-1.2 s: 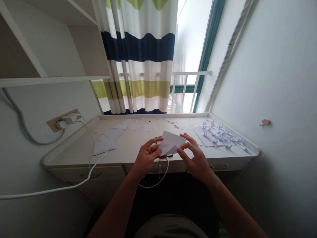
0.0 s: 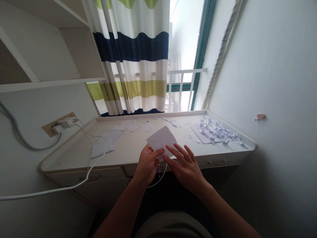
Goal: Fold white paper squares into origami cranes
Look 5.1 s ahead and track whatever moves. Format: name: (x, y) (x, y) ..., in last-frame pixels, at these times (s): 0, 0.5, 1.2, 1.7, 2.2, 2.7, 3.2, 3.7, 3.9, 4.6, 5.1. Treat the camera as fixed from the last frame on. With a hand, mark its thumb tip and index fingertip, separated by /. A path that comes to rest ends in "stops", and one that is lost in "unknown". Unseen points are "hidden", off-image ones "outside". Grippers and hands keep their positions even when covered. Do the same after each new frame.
white paper square: (162, 141) (166, 151) (173, 158) (176, 160) (176, 160) (176, 156) (175, 159) (175, 162) (175, 162) (173, 162) (173, 161)
left hand: (166, 148)/(162, 138) (166, 150)/(163, 145) (168, 158)/(172, 155) (175, 165)/(175, 161) (176, 164)/(177, 164) (171, 162)/(171, 161) (173, 166)/(173, 163) (173, 165)/(175, 167) (173, 165)/(175, 167) (172, 165)/(172, 165) (171, 164)/(172, 165)
right hand: (173, 163)/(163, 158) (177, 162)/(173, 162) (181, 152)/(181, 156) (183, 151)/(182, 155) (182, 151)/(182, 152) (183, 155)/(180, 155) (183, 155)/(179, 152) (184, 158)/(181, 150) (186, 154)/(180, 151) (186, 155)/(184, 160) (187, 155)/(183, 156)

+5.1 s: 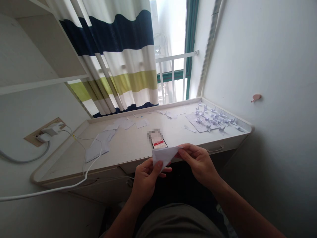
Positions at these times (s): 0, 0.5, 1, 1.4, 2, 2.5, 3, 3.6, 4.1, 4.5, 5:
white paper square: (165, 156) (161, 156) (162, 155) (161, 154) (161, 162) (162, 158) (167, 158) (162, 163) (163, 162) (167, 171) (169, 166)
left hand: (163, 160)/(166, 159) (155, 155)/(165, 159) (151, 151)/(156, 154) (150, 150)/(154, 151) (157, 157)/(157, 151) (160, 158)/(162, 150) (165, 164)/(169, 157) (162, 157)/(164, 154) (161, 155)/(163, 151) (162, 158)/(175, 164) (172, 168)/(177, 163)
right hand: (178, 149)/(175, 150) (173, 148)/(173, 148) (175, 154)/(172, 154) (178, 151)/(171, 150) (170, 170)/(164, 171) (174, 162)/(173, 165) (177, 148)/(178, 152) (173, 159)/(174, 162) (170, 170)/(169, 172) (169, 160)/(168, 164) (168, 157)/(170, 161)

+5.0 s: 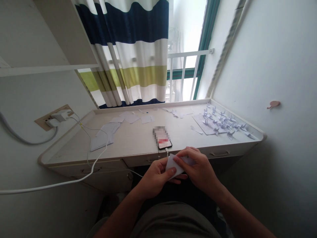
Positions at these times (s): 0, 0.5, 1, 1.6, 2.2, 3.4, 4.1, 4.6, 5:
white paper square: (175, 165) (174, 164) (171, 158) (168, 170) (166, 158) (171, 173) (176, 167) (178, 168) (178, 160)
left hand: (179, 168)/(183, 163) (179, 168)/(182, 161) (173, 162)/(174, 155) (169, 157)/(169, 153) (163, 154)/(173, 152) (176, 180)/(180, 171) (172, 167)/(177, 169) (175, 175)/(176, 171) (171, 166)/(172, 166)
right hand: (175, 156)/(176, 160) (176, 155)/(177, 158) (188, 150)/(185, 150) (185, 168)/(183, 173) (179, 176)/(171, 176) (174, 164)/(174, 167) (179, 158)/(179, 163) (178, 158)/(178, 163) (188, 160)/(188, 145)

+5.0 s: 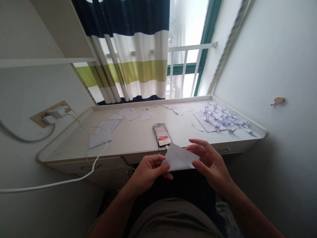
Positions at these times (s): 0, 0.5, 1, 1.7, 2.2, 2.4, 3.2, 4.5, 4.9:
white paper square: (179, 158) (179, 159) (179, 161) (177, 159) (178, 166) (175, 158) (174, 162) (171, 166) (167, 161)
left hand: (172, 164)/(172, 164) (176, 168)/(176, 164) (181, 172)/(183, 166) (182, 167)/(182, 163) (171, 152)/(174, 157) (168, 149)/(171, 149) (173, 149)/(173, 149) (168, 144)/(168, 150) (168, 145)/(170, 148)
right hand: (190, 159)/(189, 142) (184, 159)/(187, 145) (181, 154)/(186, 147) (182, 153)/(187, 146) (191, 152)/(186, 160) (182, 156)/(186, 153) (182, 155)/(179, 151) (183, 159)/(178, 154) (174, 168)/(165, 165)

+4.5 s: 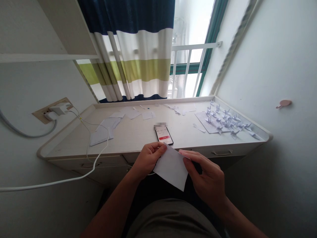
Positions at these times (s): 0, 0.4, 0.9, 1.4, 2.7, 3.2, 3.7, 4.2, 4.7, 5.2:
white paper square: (172, 167) (168, 161) (169, 159) (168, 161) (172, 159) (169, 156) (169, 152) (172, 158) (176, 158) (172, 163)
left hand: (170, 144)/(169, 150) (169, 146)/(171, 148) (170, 146)/(171, 149) (171, 144)/(170, 147) (177, 162)/(177, 148) (173, 157)/(173, 145) (169, 150)/(167, 143) (168, 151)/(167, 150) (171, 158)/(174, 152) (170, 155)/(178, 155)
right hand: (185, 160)/(180, 156) (175, 169)/(166, 166) (167, 171)/(163, 165) (175, 163)/(172, 166) (173, 160)/(181, 163) (172, 164)/(175, 159) (176, 161)/(172, 155) (184, 171)/(175, 167) (183, 160)/(181, 162) (177, 156)/(179, 159)

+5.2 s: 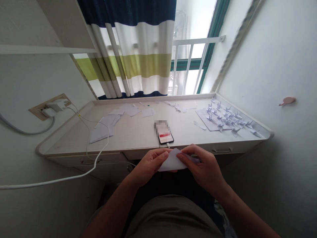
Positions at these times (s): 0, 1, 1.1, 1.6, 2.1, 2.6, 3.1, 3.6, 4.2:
white paper square: (174, 161) (180, 176) (180, 172) (175, 161) (171, 163) (177, 155) (178, 155) (175, 161) (179, 157)
left hand: (171, 153)/(179, 153) (179, 156)/(178, 153) (179, 155)/(178, 150) (171, 149)/(172, 151) (161, 143)/(168, 148) (171, 158)/(178, 149) (176, 155)/(182, 160) (171, 153)/(177, 153) (174, 156)/(176, 153)
right hand: (178, 154)/(181, 156) (184, 162)/(183, 155) (181, 157)/(178, 158) (180, 156)/(177, 153) (180, 166)/(172, 167) (181, 163)/(175, 157) (183, 151)/(179, 141) (185, 159)/(178, 154) (193, 158)/(186, 159)

